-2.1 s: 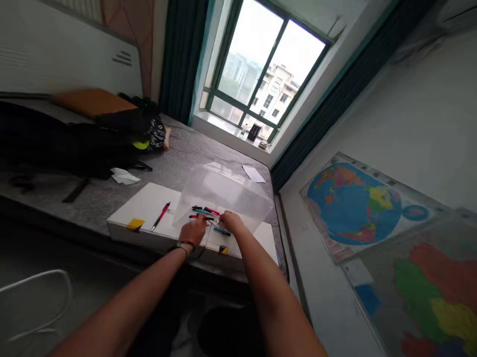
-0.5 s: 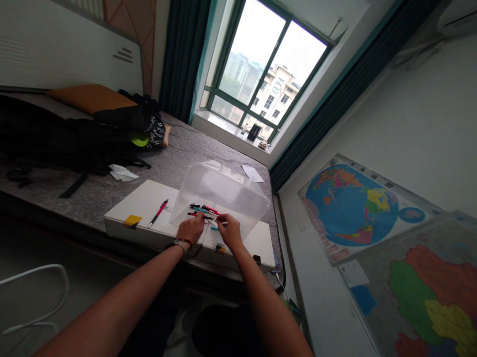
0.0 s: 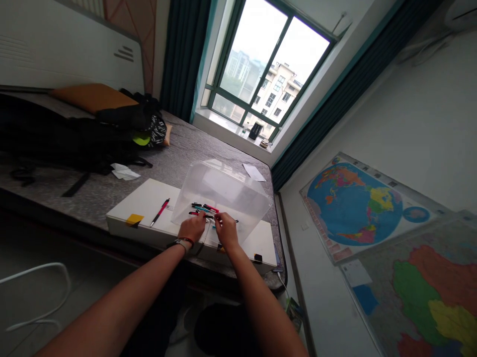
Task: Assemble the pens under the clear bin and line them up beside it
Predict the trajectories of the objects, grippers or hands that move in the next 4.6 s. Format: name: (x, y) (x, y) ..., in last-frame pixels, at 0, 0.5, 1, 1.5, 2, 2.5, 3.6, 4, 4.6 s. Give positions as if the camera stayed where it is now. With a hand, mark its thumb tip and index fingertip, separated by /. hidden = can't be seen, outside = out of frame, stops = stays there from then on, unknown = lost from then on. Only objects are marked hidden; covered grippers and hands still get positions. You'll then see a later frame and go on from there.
right hand: (217, 219)/(214, 217) (215, 221)/(214, 217) (220, 218)/(217, 226) (222, 220)/(221, 223) (222, 219)/(220, 224) (222, 218)/(219, 227) (221, 220)/(220, 227) stops

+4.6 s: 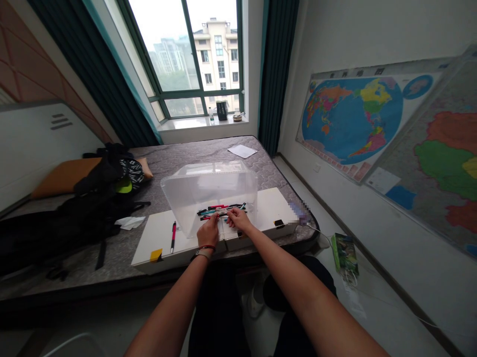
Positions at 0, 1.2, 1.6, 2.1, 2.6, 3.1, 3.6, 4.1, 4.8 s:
red pen barrel with dark end: (221, 214) (222, 215) (213, 217) (206, 210) (201, 213) (198, 213) (202, 214) (206, 213) (215, 213)
left hand: (218, 219)/(217, 214) (218, 219)/(217, 214) (217, 219)/(215, 213) (213, 220)/(213, 217) (206, 222)/(210, 220) (207, 220)/(208, 215) (207, 220)/(197, 209) (209, 220)/(208, 214) (214, 221)/(214, 213)
right hand: (226, 211)/(229, 215) (227, 211)/(229, 216) (220, 223)/(223, 223) (228, 210)/(227, 217) (224, 207)/(223, 212) (227, 211)/(225, 211) (223, 213)/(221, 213) (221, 206)/(220, 206) (223, 202)/(220, 204)

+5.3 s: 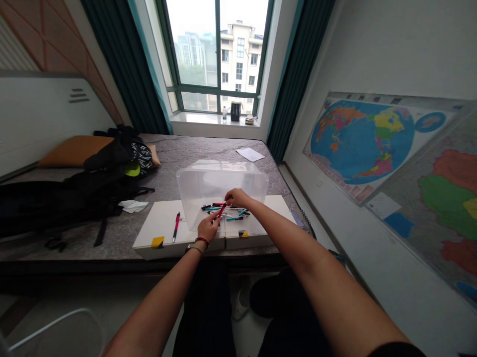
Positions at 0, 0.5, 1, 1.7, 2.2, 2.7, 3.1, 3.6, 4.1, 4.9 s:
red pen barrel with dark end: (221, 211) (221, 211) (221, 211) (223, 215) (224, 215) (226, 215) stops
right hand: (229, 203)/(226, 202) (228, 205)/(226, 204) (227, 206)/(225, 206) (233, 207)/(234, 209) (235, 209)/(234, 217) stops

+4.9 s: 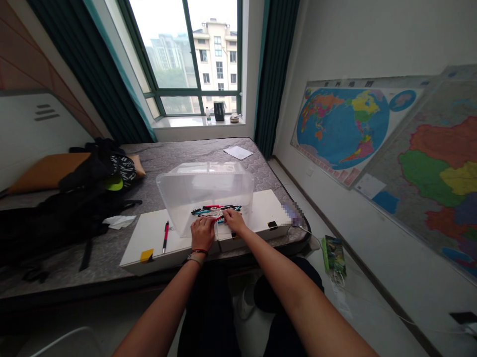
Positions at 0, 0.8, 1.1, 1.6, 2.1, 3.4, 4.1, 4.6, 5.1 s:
red pen barrel with dark end: (218, 219) (216, 218) (216, 218) (217, 218) (203, 202) (221, 218) stops
left hand: (214, 223)/(216, 219) (214, 224)/(217, 218) (214, 224)/(217, 219) (216, 223)/(216, 217) (206, 208)/(206, 209) (222, 218)/(223, 218) stops

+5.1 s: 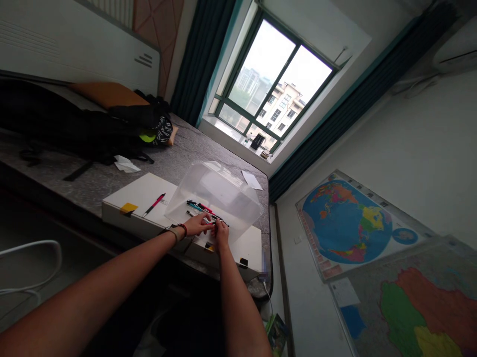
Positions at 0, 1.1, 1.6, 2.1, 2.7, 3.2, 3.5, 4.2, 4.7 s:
red pen barrel with dark end: (209, 224) (209, 225) (210, 225) (211, 224) (211, 223) (211, 223) (211, 224) (222, 226) (220, 225)

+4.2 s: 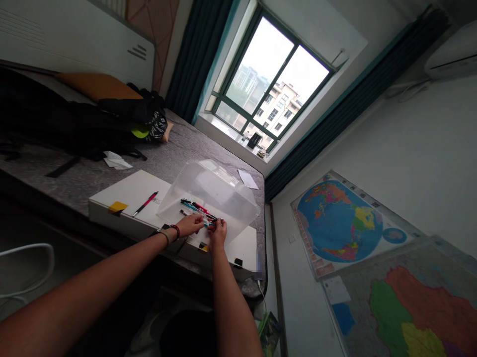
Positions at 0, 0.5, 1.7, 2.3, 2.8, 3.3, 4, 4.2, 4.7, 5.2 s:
red pen barrel with dark end: (216, 226) (215, 225) (211, 209) (212, 214) (202, 219) (199, 216) (179, 208) (179, 209) (180, 210) (187, 208)
left hand: (203, 225)/(200, 227) (202, 225)/(199, 227) (202, 218)/(197, 226) (202, 218)/(198, 223) (204, 222)/(199, 219) (202, 213)/(202, 212) (189, 208)/(188, 208) (189, 210)/(189, 211) (190, 211)/(190, 210) (195, 211)/(196, 208)
right hand: (219, 218)/(218, 220) (222, 218)/(219, 221) (217, 202)/(219, 204) (218, 211)/(218, 212) (212, 217)/(211, 216) (209, 214)/(205, 216) (197, 212)/(196, 214) (197, 213)/(197, 214) (201, 212)/(200, 211) (205, 213)/(205, 212)

